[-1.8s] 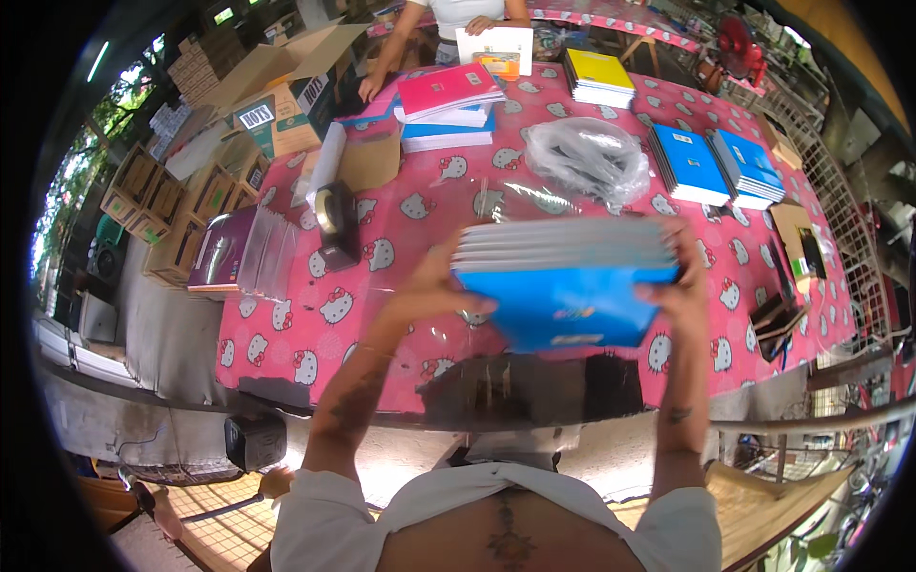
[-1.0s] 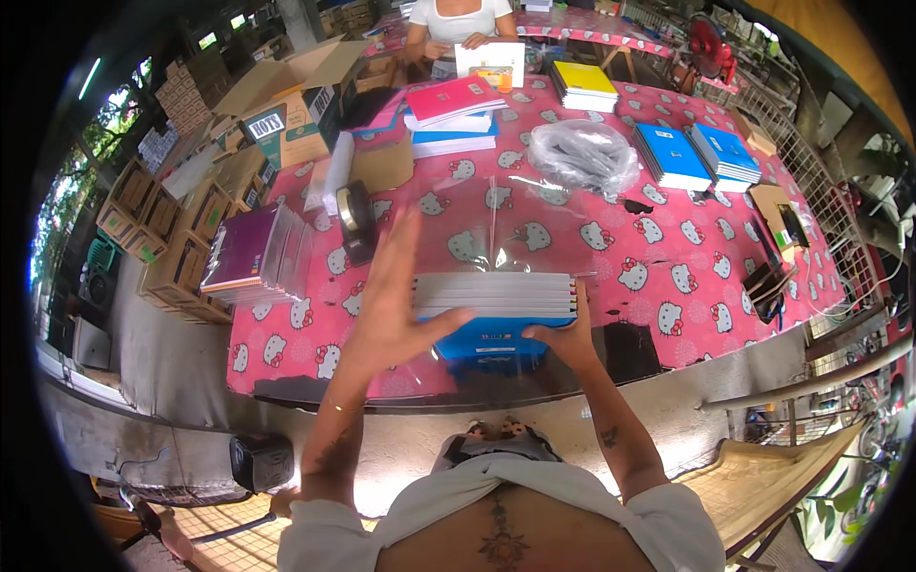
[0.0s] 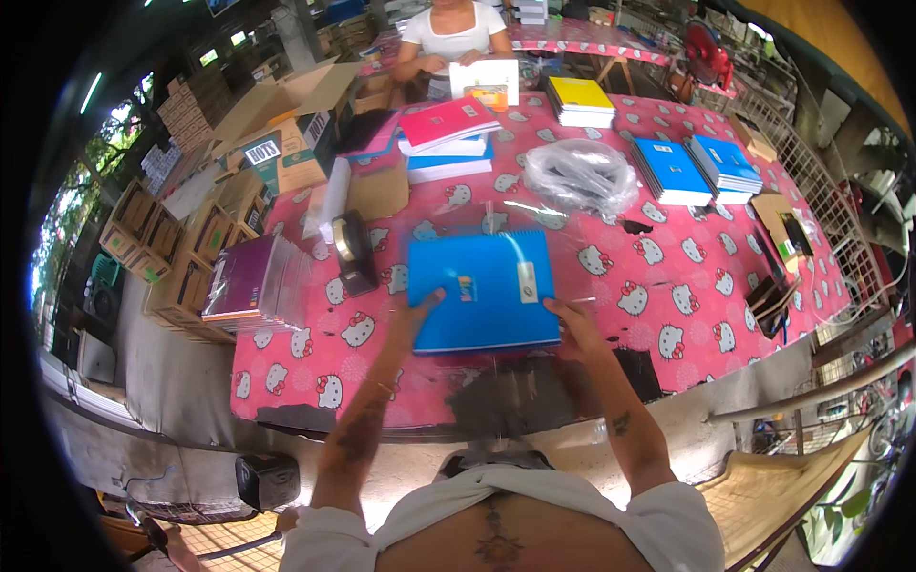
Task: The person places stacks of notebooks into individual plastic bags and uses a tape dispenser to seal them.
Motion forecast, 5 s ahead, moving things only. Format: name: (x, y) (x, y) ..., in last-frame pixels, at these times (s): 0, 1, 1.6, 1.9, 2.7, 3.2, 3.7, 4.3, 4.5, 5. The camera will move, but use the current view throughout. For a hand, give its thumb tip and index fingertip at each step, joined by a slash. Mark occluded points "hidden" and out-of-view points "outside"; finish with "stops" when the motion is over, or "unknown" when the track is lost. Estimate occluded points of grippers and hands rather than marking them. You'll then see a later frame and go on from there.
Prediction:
clear plastic wrapping sheet: (487, 315) (492, 339) (485, 343) (485, 342) (496, 273) (493, 256) (490, 259) (498, 266) (499, 271) (491, 310)
left hand: (444, 291)/(433, 290) (425, 422)/(424, 411) (424, 437)/(422, 429) (415, 431)/(420, 422) (401, 260)/(402, 260) (487, 216)/(490, 210) (484, 207)/(481, 204) (484, 203)/(481, 192) (493, 224)/(489, 218) (488, 326)/(492, 315)
right hand: (552, 303)/(542, 300) (552, 417)/(551, 411) (545, 416)/(546, 410) (541, 406)/(544, 398) (465, 371)/(470, 337) (466, 372)/(471, 342) (464, 373)/(467, 340) stops

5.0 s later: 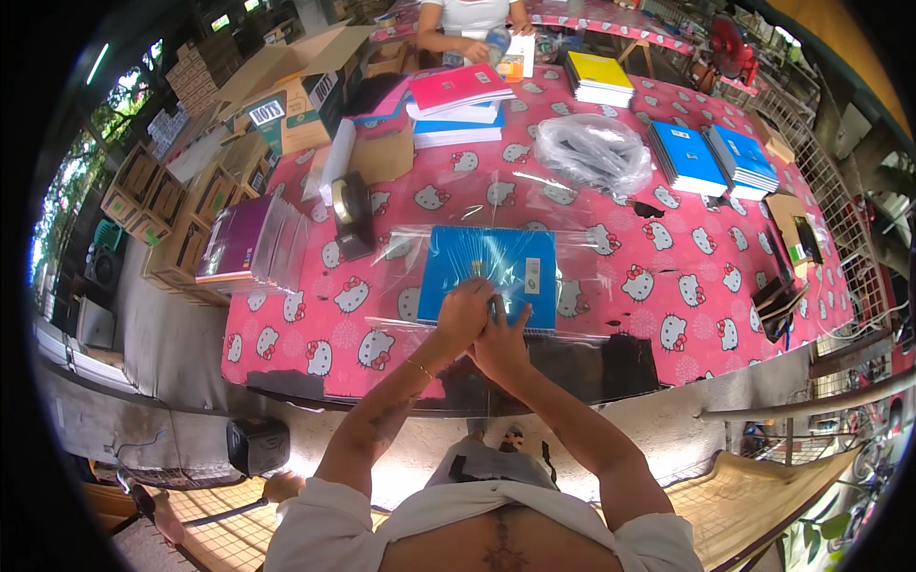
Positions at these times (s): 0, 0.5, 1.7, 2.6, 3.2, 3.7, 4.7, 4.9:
left hand: (487, 298)/(492, 287) (487, 304)/(489, 291) (346, 255)/(343, 263) (451, 306)/(433, 287) (446, 302)/(438, 295) (445, 374)/(427, 326) (423, 358)/(421, 344) (425, 336)/(427, 326)
right hand: (461, 343)/(470, 305) (489, 333)/(497, 292) (507, 341)/(506, 301) (493, 324)/(501, 299) (536, 265)/(535, 257) (526, 391)/(543, 341) (528, 364)/(534, 353) (534, 341)/(543, 333)

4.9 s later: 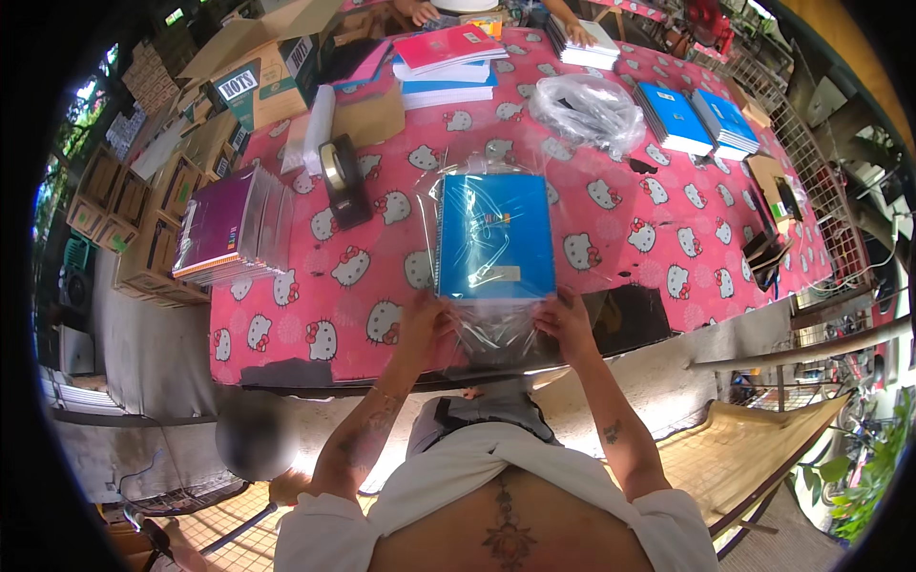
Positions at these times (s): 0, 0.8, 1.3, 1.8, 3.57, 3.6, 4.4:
clear plastic wrapping sheet: (494, 255) (497, 252) (503, 248) (514, 235) (506, 226) (506, 227) (496, 228)
left hand: (439, 302)/(437, 292) (465, 335)/(475, 310) (499, 322)/(502, 306) (489, 288)/(491, 278) (374, 229)/(370, 226) (402, 238)/(399, 235) (474, 248)/(463, 197)
right hand: (554, 298)/(557, 289) (530, 332)/(521, 307) (521, 334)/(522, 309) (500, 297)/(499, 286) (517, 295)/(563, 247) (516, 295)/(562, 247) (501, 283)/(550, 238)

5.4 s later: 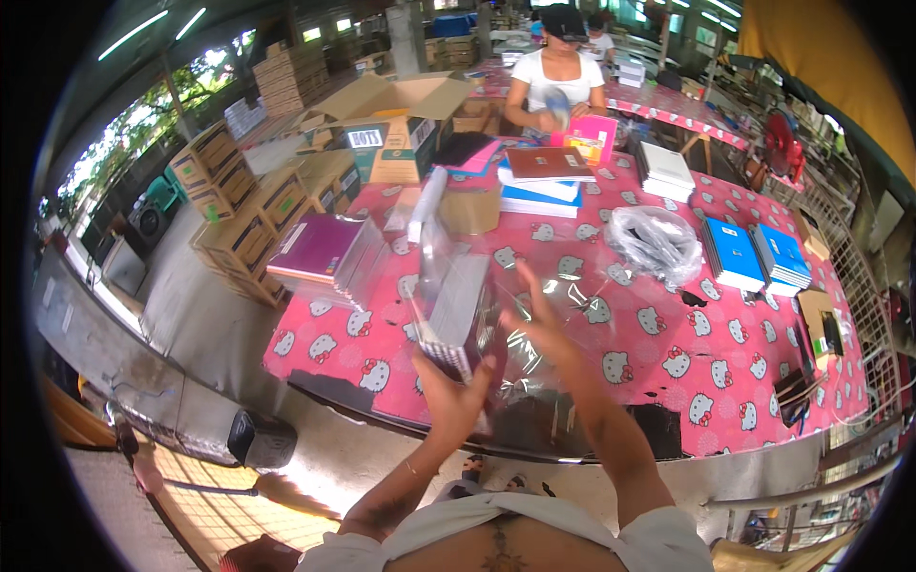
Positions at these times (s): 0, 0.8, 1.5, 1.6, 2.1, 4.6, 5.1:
notebook stack with blue and purple covers: (458, 317) (506, 320) (487, 316) (490, 318) (527, 332) (535, 333) (528, 331)
clear plastic wrapping sheet: (454, 303) (506, 307) (481, 296) (485, 297) (532, 317) (539, 317) (531, 318)
left hand: (497, 364)/(455, 340) (424, 269)/(424, 268) (454, 254)/(462, 239) (472, 255)/(484, 237) (504, 261)/(512, 259) (516, 308)/(518, 283) (430, 269)/(423, 264)
right hand: (505, 314)/(525, 272) (538, 313)/(576, 250) (459, 285)/(477, 256) (459, 284)/(476, 256) (594, 348)/(620, 314) (562, 317)/(567, 291) (558, 304)/(561, 289)

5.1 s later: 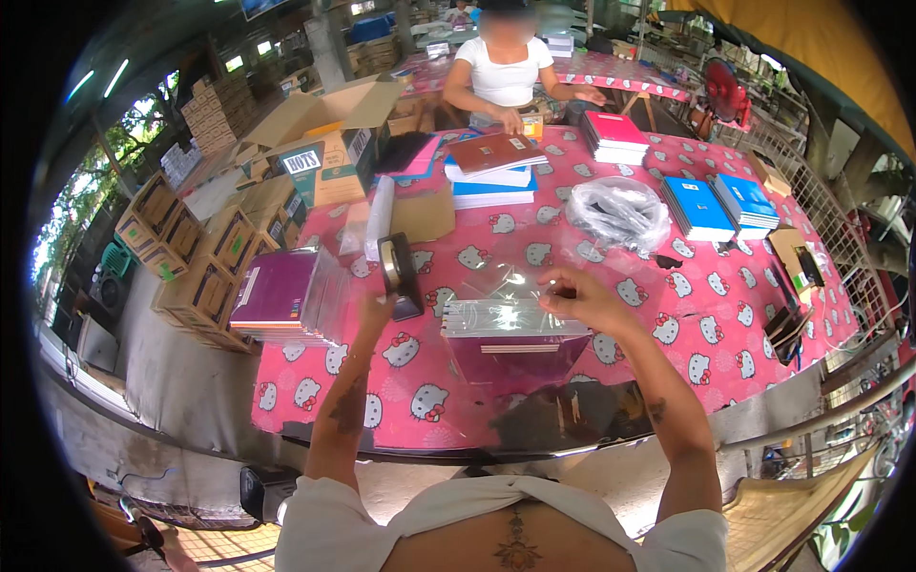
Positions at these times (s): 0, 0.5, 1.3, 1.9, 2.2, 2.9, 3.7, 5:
notebook stack with blue and purple covers: (515, 337) (513, 338) (514, 346) (492, 350) (313, 303) (281, 276) stops
blue spiral notebook stack: (697, 207) (697, 207) (697, 207) (697, 207) (697, 207) (697, 207) (697, 207) (702, 252)
clear plastic wrapping sheet: (515, 323) (513, 324) (516, 329) (492, 342) (316, 303) (284, 275) stops
left hand: (396, 288)/(387, 284) (394, 310)/(396, 315) (502, 321)/(507, 315) (456, 390)/(432, 349) (273, 331)/(260, 326) (267, 295)/(260, 301) (769, 401)/(760, 414) (651, 275)/(649, 260)
right hand: (542, 305)/(541, 287) (541, 301)/(540, 286) (544, 304)/(547, 278) (539, 346)/(553, 291) (576, 480)/(543, 480) (669, 478)/(654, 481) (801, 368)/(788, 369) (737, 302)/(735, 282)

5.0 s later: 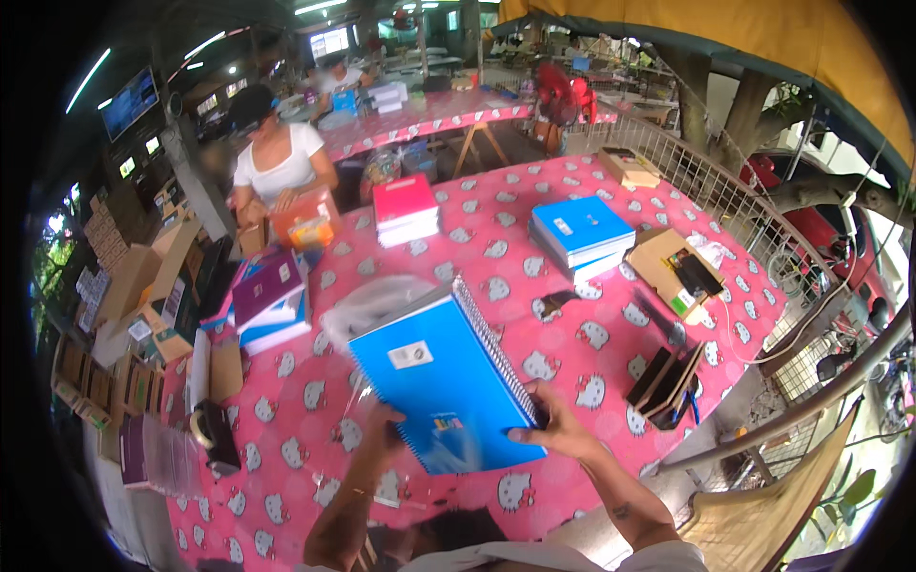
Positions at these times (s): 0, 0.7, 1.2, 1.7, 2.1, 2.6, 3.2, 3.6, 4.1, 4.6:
blue spiral notebook stack: (447, 380) (321, 521) (308, 528) (279, 539) (200, 484) (326, 492) (340, 479) (335, 487) stops
clear plastic wrapping sheet: (408, 458) (408, 458) (408, 458) (408, 458) (408, 458) (408, 458) (408, 458) (390, 460) (383, 461) (375, 443)
left hand: (399, 413)/(408, 386) (300, 525)/(299, 503) (261, 536)/(235, 474) (273, 548)/(252, 513) (189, 505)/(153, 463) (302, 485)/(305, 481) (309, 478)/(303, 465) (306, 563)/(308, 555) (289, 547)/(292, 540) (256, 473)/(262, 474)
right hand: (510, 437)/(514, 401) (361, 553)/(367, 508) (341, 550)/(366, 512) (367, 535)/(385, 484) (361, 512)/(364, 462) (373, 494)/(380, 485) (391, 481)/(404, 478) (411, 567)/(409, 561) outside/(392, 562) (414, 482)/(415, 480)

